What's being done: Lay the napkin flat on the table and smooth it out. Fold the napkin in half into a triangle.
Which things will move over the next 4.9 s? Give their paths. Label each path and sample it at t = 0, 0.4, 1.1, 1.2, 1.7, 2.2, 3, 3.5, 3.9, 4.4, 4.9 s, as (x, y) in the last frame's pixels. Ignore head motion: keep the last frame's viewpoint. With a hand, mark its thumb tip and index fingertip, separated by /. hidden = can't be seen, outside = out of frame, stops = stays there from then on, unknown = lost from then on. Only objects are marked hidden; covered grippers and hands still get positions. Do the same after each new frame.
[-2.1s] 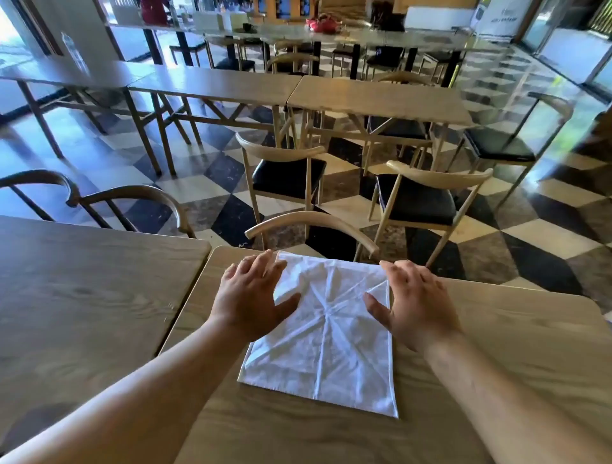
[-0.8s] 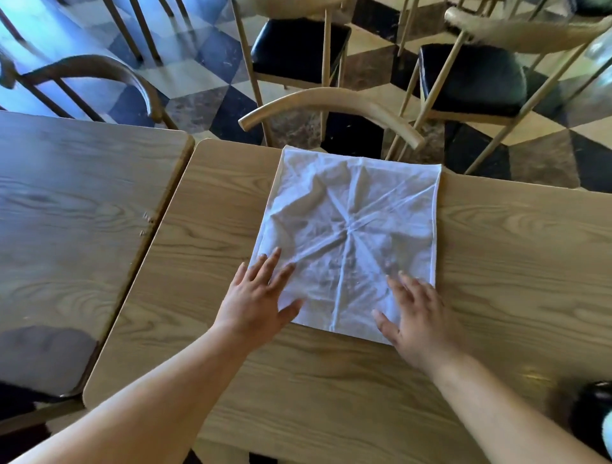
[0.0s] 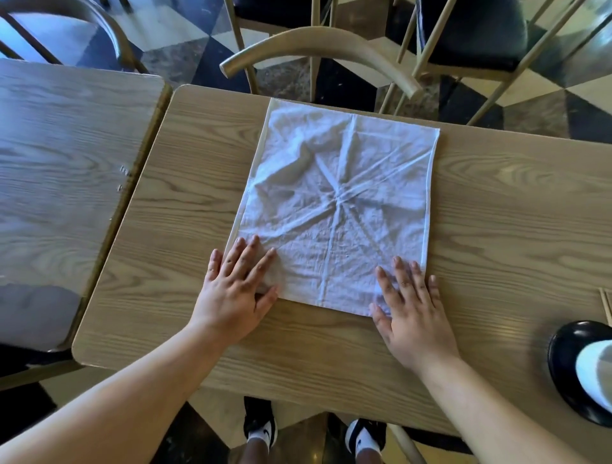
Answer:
white cloth napkin: (338, 205) (332, 230) (322, 270) (321, 274) (317, 294) (320, 292) (319, 281) (277, 237) (257, 206) (254, 207) (274, 213)
left hand: (274, 288)/(268, 248) (267, 317)/(262, 274) (255, 363)/(247, 316) (254, 368)/(246, 321) (250, 401)/(242, 343) (214, 391)/(223, 364) (227, 300)/(212, 270) (225, 245)/(192, 210) (225, 243)/(193, 210) (222, 248)/(193, 212) (227, 238)/(206, 210)
right hand: (375, 306)/(383, 268) (373, 338)/(381, 296) (367, 383)/(376, 338) (365, 389)/(374, 343) (357, 423)/(374, 363) (397, 428)/(382, 371) (378, 354)/(382, 355) (331, 253)/(334, 254) (301, 168)/(308, 175) (255, 143)/(266, 148) (287, 175)/(290, 155)

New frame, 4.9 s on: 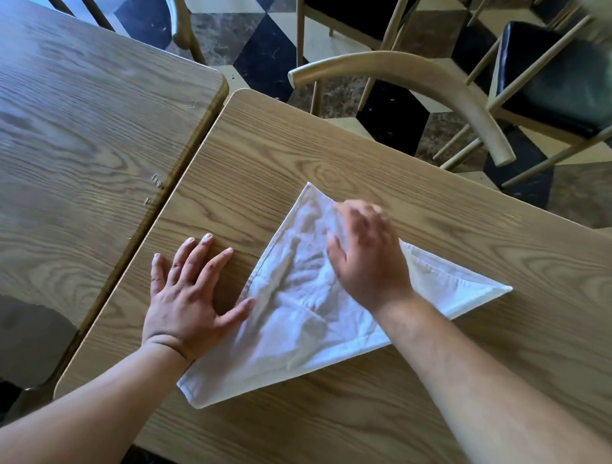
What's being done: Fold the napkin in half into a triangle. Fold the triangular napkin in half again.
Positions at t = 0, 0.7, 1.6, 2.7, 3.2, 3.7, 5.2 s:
white cloth napkin: (320, 297) (326, 290) (313, 277) (328, 290) (329, 284) (320, 278) (280, 323)
left hand: (250, 296)/(228, 251) (241, 300)/(212, 250) (374, 338)/(374, 295) (255, 370)/(244, 307) (266, 359)/(247, 314) (426, 316)/(427, 279) (229, 375)/(219, 336)
right hand: (334, 235)/(341, 209) (453, 279)/(463, 249) (456, 280)/(465, 249) (374, 313)/(374, 273) (459, 283)/(464, 250) (459, 282)/(464, 250) (343, 319)/(352, 283)

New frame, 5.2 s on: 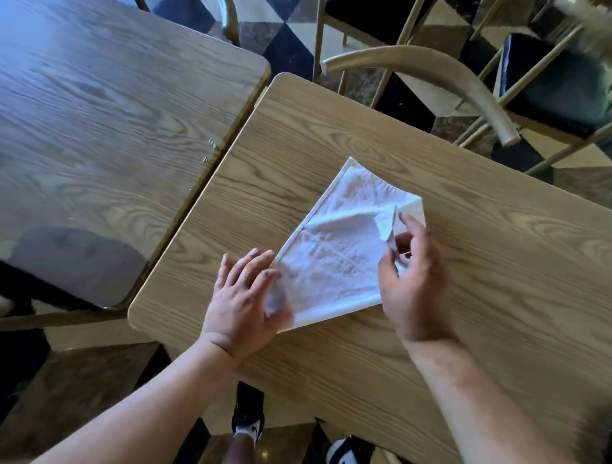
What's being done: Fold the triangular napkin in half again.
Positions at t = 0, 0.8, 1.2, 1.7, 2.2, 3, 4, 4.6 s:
white cloth napkin: (339, 254) (325, 259) (326, 261) (324, 258) (328, 261) (333, 266) (347, 274) (350, 290)
left hand: (286, 304)/(276, 274) (258, 309)/(245, 277) (257, 310)/(245, 278) (382, 317)/(396, 288) (346, 198)/(349, 166) (330, 242)/(326, 217) (342, 365)/(331, 361) (313, 282)/(277, 225)
right hand: (394, 251)/(405, 218) (276, 355)/(272, 314) (389, 338)/(388, 293) (385, 336)/(388, 294) (387, 340)/(387, 292) (388, 339)/(388, 292) (344, 346)/(336, 326) (374, 339)/(352, 329)

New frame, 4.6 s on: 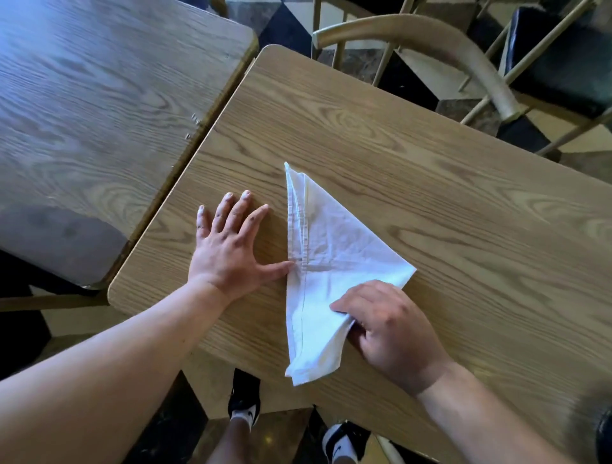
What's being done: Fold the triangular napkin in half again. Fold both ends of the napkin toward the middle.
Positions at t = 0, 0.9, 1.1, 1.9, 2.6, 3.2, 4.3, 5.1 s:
white cloth napkin: (335, 268) (324, 221) (321, 223) (326, 229) (334, 232) (328, 229) (319, 219) (332, 232)
left hand: (297, 260)/(262, 202) (281, 235)/(262, 204) (287, 244)/(262, 204) (283, 247)/(262, 209) (343, 204)/(345, 171) (335, 184)/(334, 156) (373, 241)/(377, 206) (341, 190)/(335, 156)
right hand: (358, 317)/(335, 308) (332, 197)/(335, 191) (329, 201)/(341, 175) (392, 253)/(395, 223) (394, 254)/(397, 224) (331, 237)/(343, 201) (387, 257)/(393, 226) (382, 263)/(383, 234)

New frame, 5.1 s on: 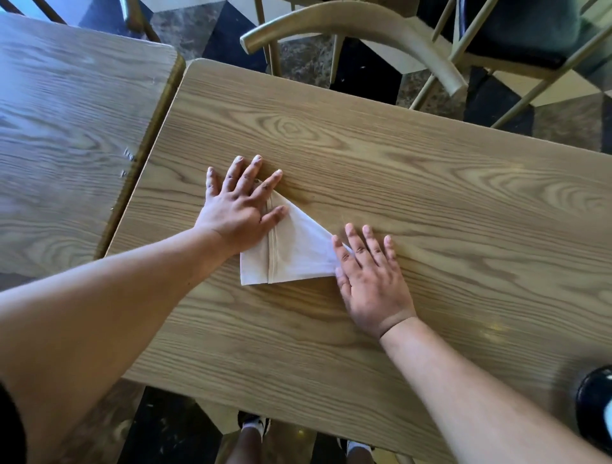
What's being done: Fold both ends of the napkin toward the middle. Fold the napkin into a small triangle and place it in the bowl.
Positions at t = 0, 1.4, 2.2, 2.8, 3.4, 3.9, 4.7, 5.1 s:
white cloth napkin: (285, 247) (279, 252) (275, 242) (283, 229) (280, 222) (281, 228) (286, 228) (293, 217)
left hand: (286, 204)/(277, 168) (244, 244)/(220, 208) (234, 241)/(219, 208) (233, 237)/(220, 208) (241, 242)/(220, 210) (241, 242)/(220, 210) (249, 237)/(245, 209) (248, 248)/(240, 205)
right hand: (341, 270)/(339, 239) (304, 338)/(297, 316) (298, 291)/(289, 283) (306, 183)/(297, 188) (266, 250)/(263, 214) (305, 209)/(301, 180) (305, 211)/(301, 181) (237, 254)/(225, 215)

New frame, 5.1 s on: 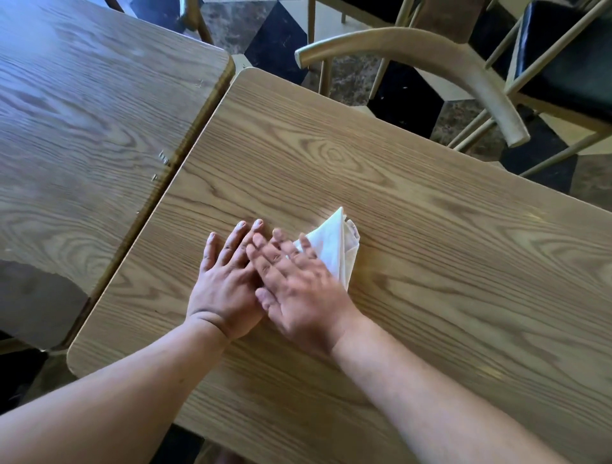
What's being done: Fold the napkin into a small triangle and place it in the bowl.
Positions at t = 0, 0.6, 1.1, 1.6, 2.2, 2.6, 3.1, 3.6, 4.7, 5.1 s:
white cloth napkin: (325, 255) (315, 260) (315, 262) (388, 279) outside outside outside outside outside outside
left hand: (271, 278)/(271, 232) (296, 265)/(285, 229) (283, 284)/(276, 251) (383, 320)/(372, 310) outside outside outside outside outside outside
right hand: (261, 287)/(255, 242) (334, 241)/(330, 209) (333, 244)/(328, 212) (412, 299)/(411, 307) outside outside outside outside outside outside

